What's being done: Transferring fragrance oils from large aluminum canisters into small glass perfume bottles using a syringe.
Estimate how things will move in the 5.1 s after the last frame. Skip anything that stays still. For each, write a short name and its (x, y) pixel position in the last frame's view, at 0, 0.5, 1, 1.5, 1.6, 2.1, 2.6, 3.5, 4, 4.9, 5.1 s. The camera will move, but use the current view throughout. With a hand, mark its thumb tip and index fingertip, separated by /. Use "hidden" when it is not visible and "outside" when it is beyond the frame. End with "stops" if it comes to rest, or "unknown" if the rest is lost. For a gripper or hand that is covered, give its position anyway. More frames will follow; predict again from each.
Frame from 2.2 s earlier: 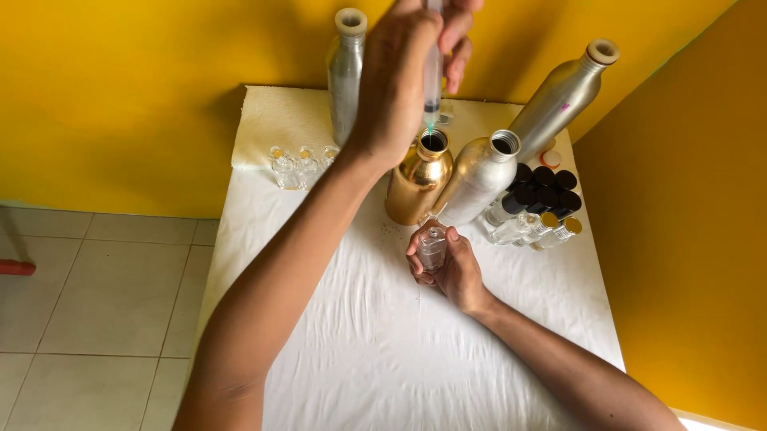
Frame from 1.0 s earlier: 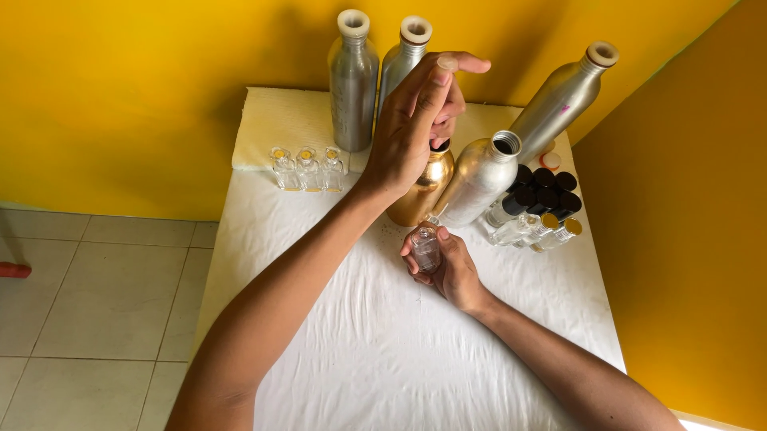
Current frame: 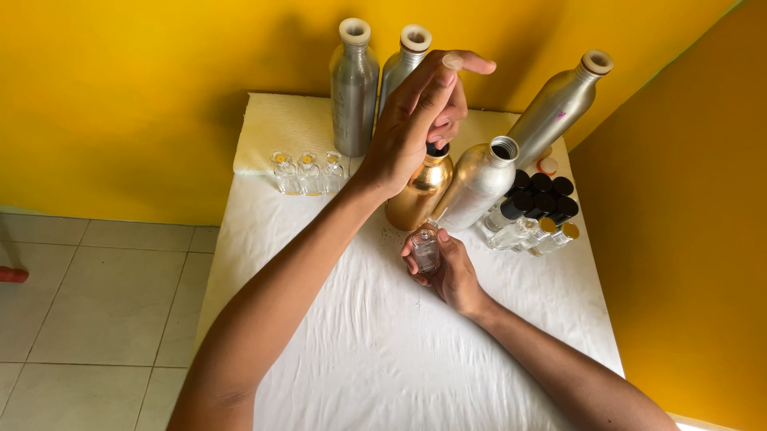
clear plastic syringe: (445, 108) (441, 115) (442, 112) (435, 111) (434, 111) (444, 110) (441, 104) (400, 158) (415, 170) (418, 180) (419, 180)
left hand: (449, 75)/(490, 73) (451, 86)/(460, 105) (449, 81)/(485, 77) (438, 72)/(479, 61) (438, 71)/(476, 60) (455, 94)/(483, 83) (457, 75)/(493, 35) (354, 83)/(377, 160) (393, 99)/(412, 159) (422, 126)/(420, 148) (421, 127)/(417, 148)
right hand: (444, 229)/(405, 252) (443, 229)/(404, 252) (445, 228)/(405, 250) (445, 228)/(405, 250) (444, 228)/(404, 251) (444, 229)/(405, 253) (444, 228)/(404, 252) (454, 230)/(413, 253) (458, 236)/(411, 255) stops

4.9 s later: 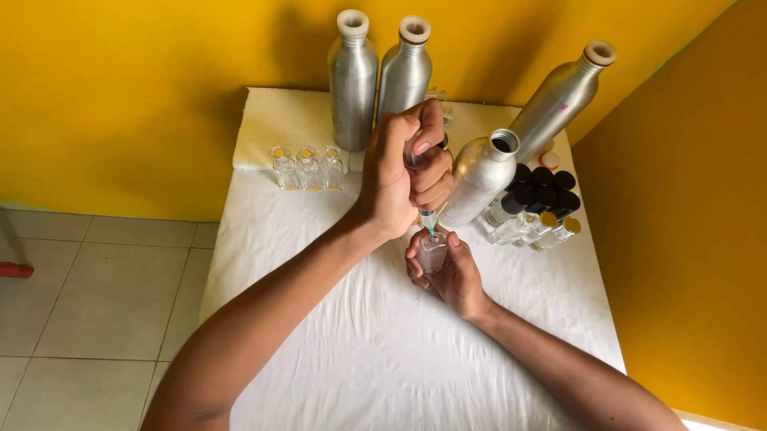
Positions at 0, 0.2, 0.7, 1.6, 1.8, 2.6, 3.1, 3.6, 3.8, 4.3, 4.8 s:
clear plastic syringe: (418, 176) (419, 176) (442, 175) (445, 168) (439, 167) (428, 178) (443, 173) (445, 168) (438, 173) (452, 185) (464, 153)
left hand: (421, 121)/(420, 144) (421, 122)/(416, 143) (442, 132)/(461, 151) (439, 115)/(486, 123) (429, 112)/(478, 138) (428, 118)/(441, 157) (448, 127)/(477, 150) (445, 117)/(485, 142) (423, 117)/(460, 178) (466, 141)/(471, 181) (476, 117)/(522, 89)

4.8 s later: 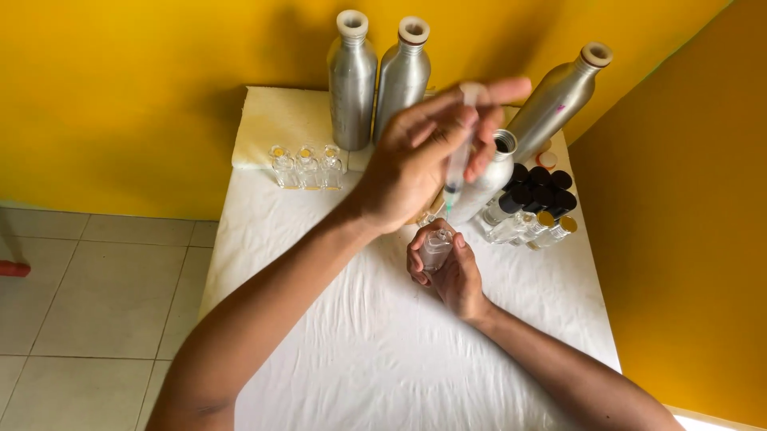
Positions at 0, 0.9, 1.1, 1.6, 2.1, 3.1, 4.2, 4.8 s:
clear plastic syringe: (460, 153) (434, 123) (436, 121) (442, 115) (440, 114) (440, 109) stops
left hand: (472, 117)/(518, 90) (444, 101)/(475, 112) (453, 94)/(481, 60) (450, 88)/(479, 101) (448, 84)/(465, 98) (444, 79)/(471, 90) (449, 71)/(480, 90) (448, 76)/(477, 88)

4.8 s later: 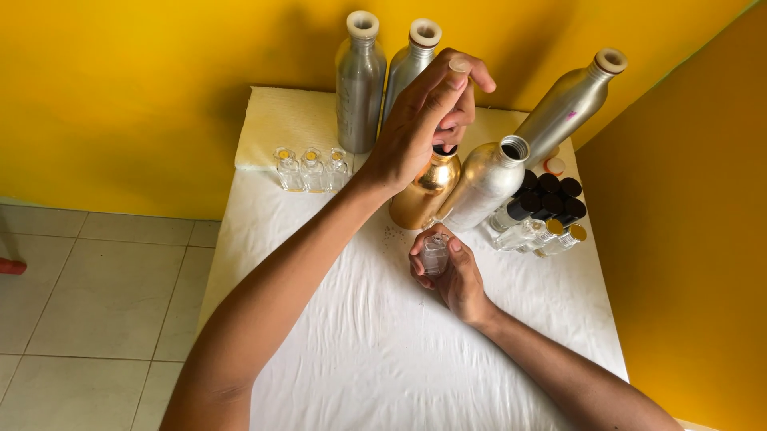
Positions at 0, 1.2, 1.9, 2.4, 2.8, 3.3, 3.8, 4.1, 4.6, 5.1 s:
clear plastic syringe: (451, 110) (396, 67) (430, 152) (442, 171) (437, 167) (429, 159) (431, 158) (432, 154) (433, 153) (431, 164)
small clear glass perfume bottle: (435, 255) (434, 254) (438, 254) (439, 257) (424, 246) (413, 240) (410, 242) (413, 246) (416, 245) (432, 248)
left hand: (461, 80)/(488, 91) (356, 30)/(419, 73) (407, 81)/(426, 161) (433, 100)/(450, 178) (435, 97)/(446, 174) (437, 96)/(438, 168) (436, 93)/(439, 166) (436, 90)/(439, 164) (439, 87)/(441, 163) (433, 106)/(437, 165)
right hand: (454, 238)/(416, 252) (452, 239)/(415, 251) (459, 236)/(419, 250) (463, 241)/(419, 259) (451, 223)/(413, 240) (434, 218)/(396, 234) (432, 226)/(394, 242) (434, 230)/(399, 248) (434, 231)/(396, 242) (446, 224)/(416, 253)

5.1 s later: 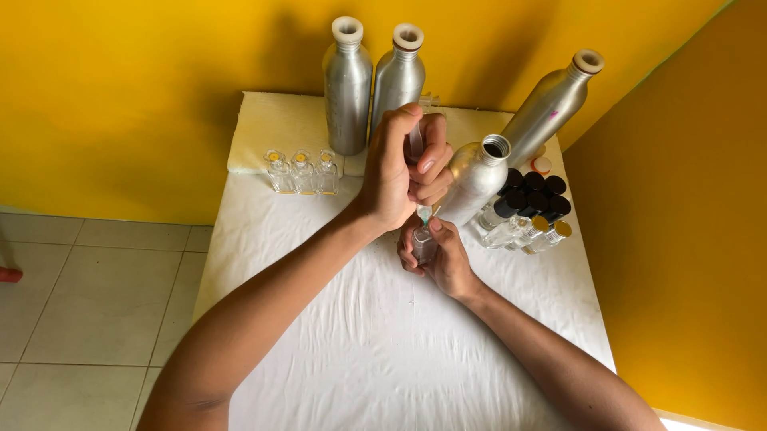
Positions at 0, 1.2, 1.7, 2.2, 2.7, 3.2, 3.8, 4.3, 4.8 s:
clear plastic syringe: (417, 162) (450, 168) (452, 164) (442, 160) (430, 164) (439, 171) (454, 169) (452, 167) (443, 167)
left hand: (418, 106)/(423, 163) (458, 133)/(476, 158) (460, 120)/(493, 130) (445, 113)/(483, 136) (432, 106)/(443, 170) (452, 120)/(459, 171) (471, 124)/(507, 123) (465, 121)/(504, 111) (439, 114)/(493, 141)
right hand: (436, 221)/(408, 251) (458, 215)/(416, 242) (446, 225)/(411, 251) (436, 233)/(405, 258) (438, 232)/(406, 257) (448, 234)/(408, 249) (449, 234)/(413, 241) (446, 234)/(410, 242) (437, 237)/(402, 248)

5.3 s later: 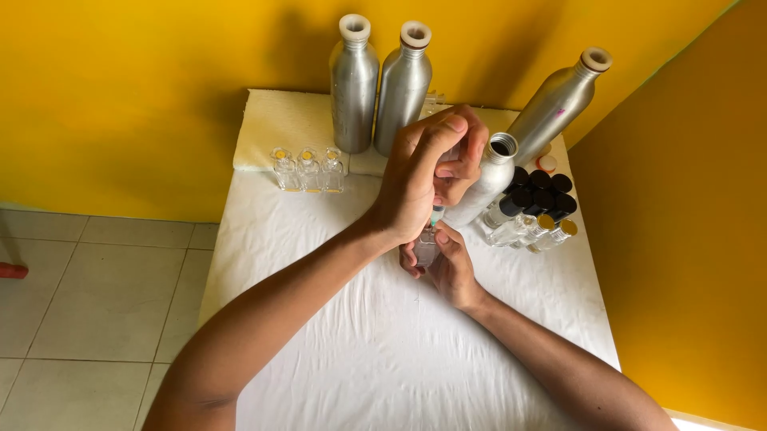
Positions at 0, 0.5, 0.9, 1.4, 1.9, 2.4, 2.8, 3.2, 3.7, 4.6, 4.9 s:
clear plastic syringe: (446, 171) (464, 149) (449, 49) (436, 115) (444, 114) stops
left hand: (464, 123)/(479, 156) (479, 115)/(528, 106) outside (443, 82)/(462, 95) (454, 82)/(473, 90) (455, 89)/(463, 108) (451, 82)/(471, 95) (452, 89)/(470, 98) (452, 88)/(474, 90) (459, 88)/(477, 101) (455, 82)/(484, 85)
right hand: (442, 236)/(408, 244) (448, 230)/(417, 241) (437, 238)/(411, 253) (436, 237)/(405, 249) (437, 237)/(405, 251) (429, 242)/(405, 258) (429, 236)/(406, 251) (427, 240)/(405, 254) (432, 234)/(407, 249) stops

